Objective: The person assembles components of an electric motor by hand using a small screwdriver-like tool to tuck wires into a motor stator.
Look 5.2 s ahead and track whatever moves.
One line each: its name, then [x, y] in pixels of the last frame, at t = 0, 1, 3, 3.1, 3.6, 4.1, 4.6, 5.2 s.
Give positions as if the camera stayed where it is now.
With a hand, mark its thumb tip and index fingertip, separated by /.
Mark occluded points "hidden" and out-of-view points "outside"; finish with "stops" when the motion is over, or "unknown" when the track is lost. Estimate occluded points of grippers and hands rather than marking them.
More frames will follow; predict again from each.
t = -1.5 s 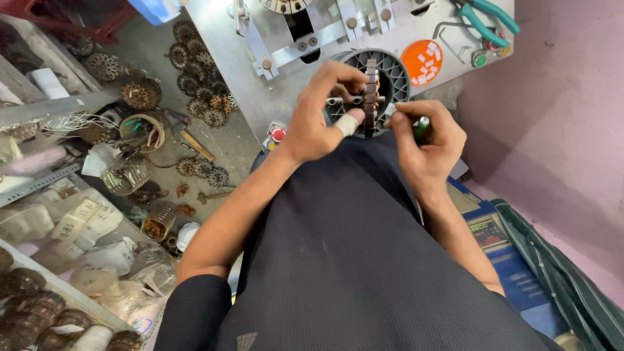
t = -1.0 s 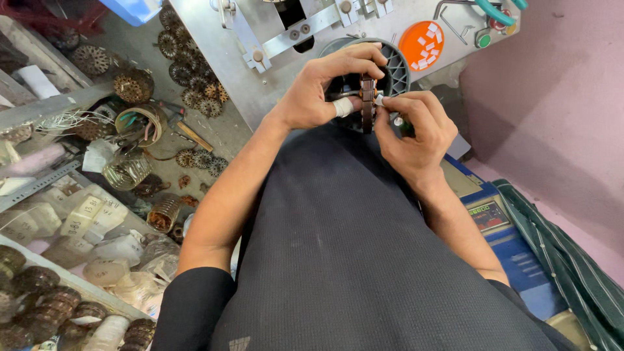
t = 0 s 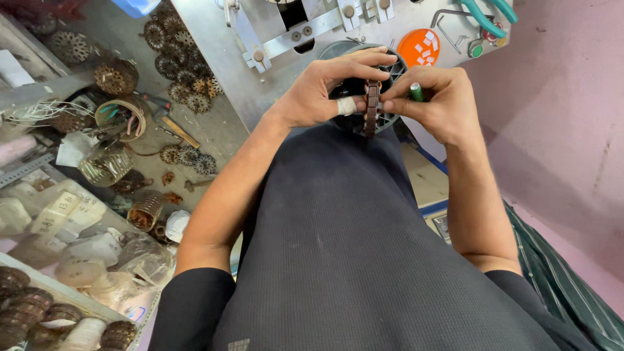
copper-wound motor stator with shaft: [371, 105] [372, 95] [389, 94] [391, 90] [400, 104] [398, 81] stops
small green screwdriver: [416, 93] [406, 92] [481, 22] stops
left hand: [364, 107]/[384, 78] [359, 98]/[380, 71] [336, 132]/[338, 114] [346, 137]/[344, 119] [404, 112]/[409, 94] [528, 10]/outside [376, 93]/[399, 77] [343, 125]/[343, 119]
right hand: [383, 107]/[388, 95] [380, 96]/[387, 87] outside outside outside outside [472, 67]/[457, 89] [431, 111]/[421, 155]

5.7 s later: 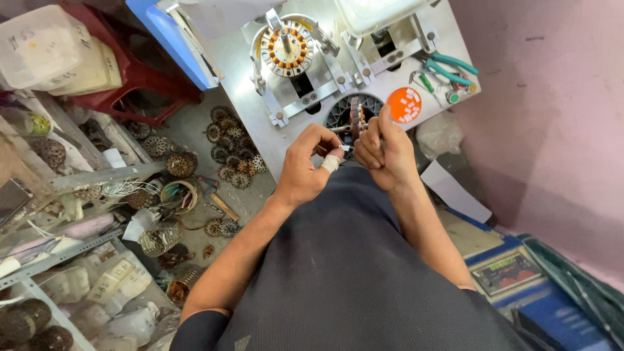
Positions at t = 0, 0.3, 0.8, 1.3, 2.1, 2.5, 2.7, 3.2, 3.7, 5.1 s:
copper-wound motor stator with shaft: [356, 119] [356, 119] [356, 119] [356, 119] [356, 119] [356, 119] [356, 119] [350, 117] [353, 123] [350, 131]
small white insulation paper piece: [345, 148] [350, 134] [359, 134] [360, 138] [356, 134] [353, 134] [352, 133] hidden hidden hidden
left hand: [339, 151]/[336, 145] [344, 139]/[340, 132] [352, 136]/[350, 131] [353, 141]/[350, 135] [349, 136]/[349, 129] [346, 139]/[344, 133] [345, 141]/[346, 132] [348, 133]/[343, 108] [351, 136]/[347, 125] [339, 132]/[343, 130]
right hand: [388, 108]/[383, 146] [365, 134]/[361, 126] [400, 108]/[395, 124] [379, 131]/[370, 122] [362, 136]/[363, 131] [357, 139]/[359, 133] [357, 136]/[356, 123] [362, 124]/[362, 118] [361, 122]/[362, 117] [360, 135]/[361, 132]

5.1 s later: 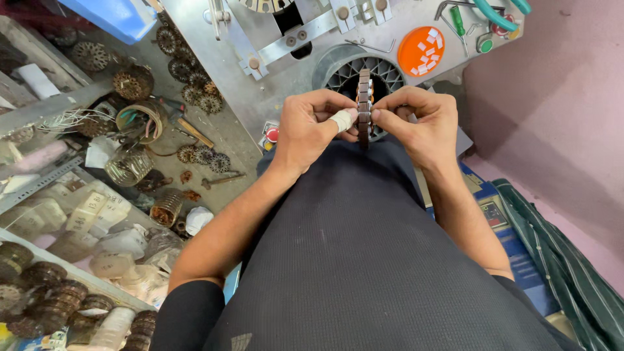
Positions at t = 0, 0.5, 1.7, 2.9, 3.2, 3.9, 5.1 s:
copper-wound motor stator with shaft: [365, 107] [361, 108] [361, 94] [360, 104] [360, 104] [360, 104] [361, 113]
small white insulation paper piece: hidden hidden hidden [352, 136] [366, 133] [368, 133] [371, 113]
left hand: [351, 112]/[356, 107] [347, 113]/[352, 111] [346, 104]/[350, 100] [342, 133]/[344, 119] [355, 138]/[355, 130] [359, 147]/[359, 136] [378, 138]/[374, 78]
right hand: [376, 115]/[379, 110] [372, 114]/[374, 110] [376, 110]/[375, 102] [365, 136]/[366, 140] [373, 129]/[376, 122] [374, 133]/[378, 129] [374, 111]/[375, 104]

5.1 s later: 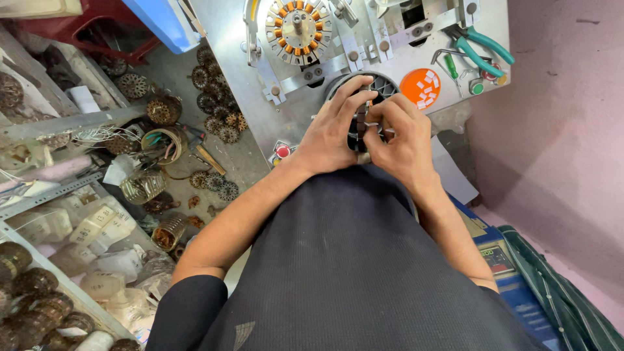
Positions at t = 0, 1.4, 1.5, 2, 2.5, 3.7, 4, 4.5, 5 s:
copper-wound motor stator with shaft: [362, 122] [362, 116] [361, 115] [360, 111] [360, 119] [363, 105] [363, 105] [363, 105] [362, 115]
small white insulation paper piece: hidden hidden hidden hidden hidden [378, 132] [370, 130] [366, 140] [369, 103]
left hand: [375, 150]/[374, 92] [353, 133]/[349, 117] [352, 128]/[346, 118] [353, 128]/[352, 117] [347, 129]/[351, 121] [368, 135]/[366, 128] [360, 137]/[364, 128] [357, 147]/[358, 143] [371, 150]/[368, 75]
right hand: [373, 123]/[374, 116] [375, 127]/[376, 117] [372, 128]/[373, 117] [369, 125]/[375, 112] [366, 127]/[369, 120] [395, 125]/[384, 87] [381, 132]/[384, 125] [371, 142]/[373, 133] [376, 105]/[377, 98]

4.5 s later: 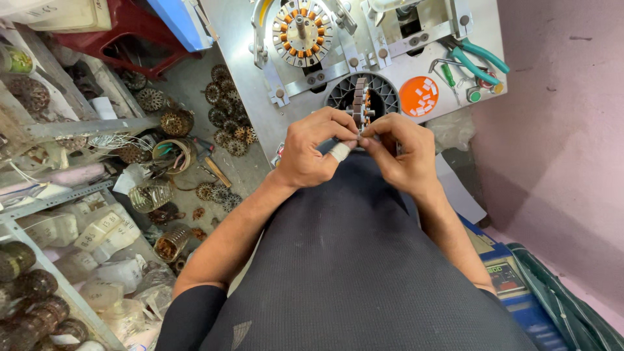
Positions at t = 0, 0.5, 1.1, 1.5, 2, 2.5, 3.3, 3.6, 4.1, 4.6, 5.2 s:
copper-wound motor stator with shaft: [361, 103] [358, 115] [357, 117] [358, 116] [354, 119] [352, 120] [354, 98] [354, 98] [354, 98] [354, 98] [356, 116]
small white insulation paper piece: [360, 137] [365, 103] [365, 112] [365, 117] hidden hidden hidden hidden hidden hidden hidden
small white insulation paper piece: hidden hidden hidden hidden hidden hidden hidden hidden [366, 130] [366, 129] [372, 110]
left hand: [351, 142]/[352, 137] [367, 150]/[364, 78] [364, 150]/[358, 83] [349, 124]/[349, 116] [346, 121]/[349, 119] [344, 128]/[349, 120] [379, 155]/[380, 146] [372, 147]/[378, 142] [359, 128]/[356, 118] [356, 133]/[355, 124] [368, 146]/[346, 79]
right hand: [365, 140]/[367, 131] [371, 106]/[371, 99] [369, 116]/[370, 107] [370, 121]/[373, 115] [366, 125]/[367, 117] [368, 125]/[369, 121] [419, 99]/[366, 98] [413, 102]/[368, 116] [370, 136]/[373, 130] [372, 136]/[375, 127] [376, 117]/[378, 100]

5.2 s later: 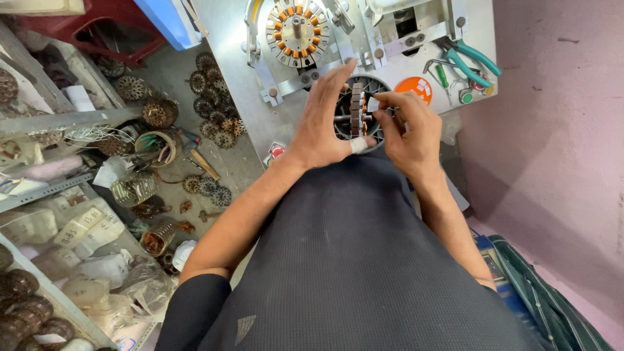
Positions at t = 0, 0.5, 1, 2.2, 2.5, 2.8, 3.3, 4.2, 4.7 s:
copper-wound motor stator with shaft: [358, 111] [357, 121] [360, 113] [354, 108] [359, 96] [359, 96] [359, 96] [359, 96] [354, 119]
bunch of white insulation papers: hidden hidden hidden [396, 135] [389, 149] hidden hidden hidden hidden
small white insulation paper piece: hidden hidden hidden hidden hidden [378, 130] [372, 121] [367, 123] [363, 109]
left hand: [367, 142]/[347, 72] [369, 156]/[365, 88] [355, 123]/[352, 109] [353, 128]/[356, 110] [378, 142]/[383, 130] [366, 131]/[361, 127] [360, 124]/[360, 116] [359, 131]/[362, 122] [366, 153]/[358, 85]
right hand: [376, 112]/[379, 94] [367, 114]/[367, 109] [373, 117]/[375, 109] [399, 102]/[384, 81] [418, 98]/[379, 77] [398, 127]/[400, 77] [379, 121]/[382, 121] [372, 127]/[373, 112] [370, 111]/[371, 105]

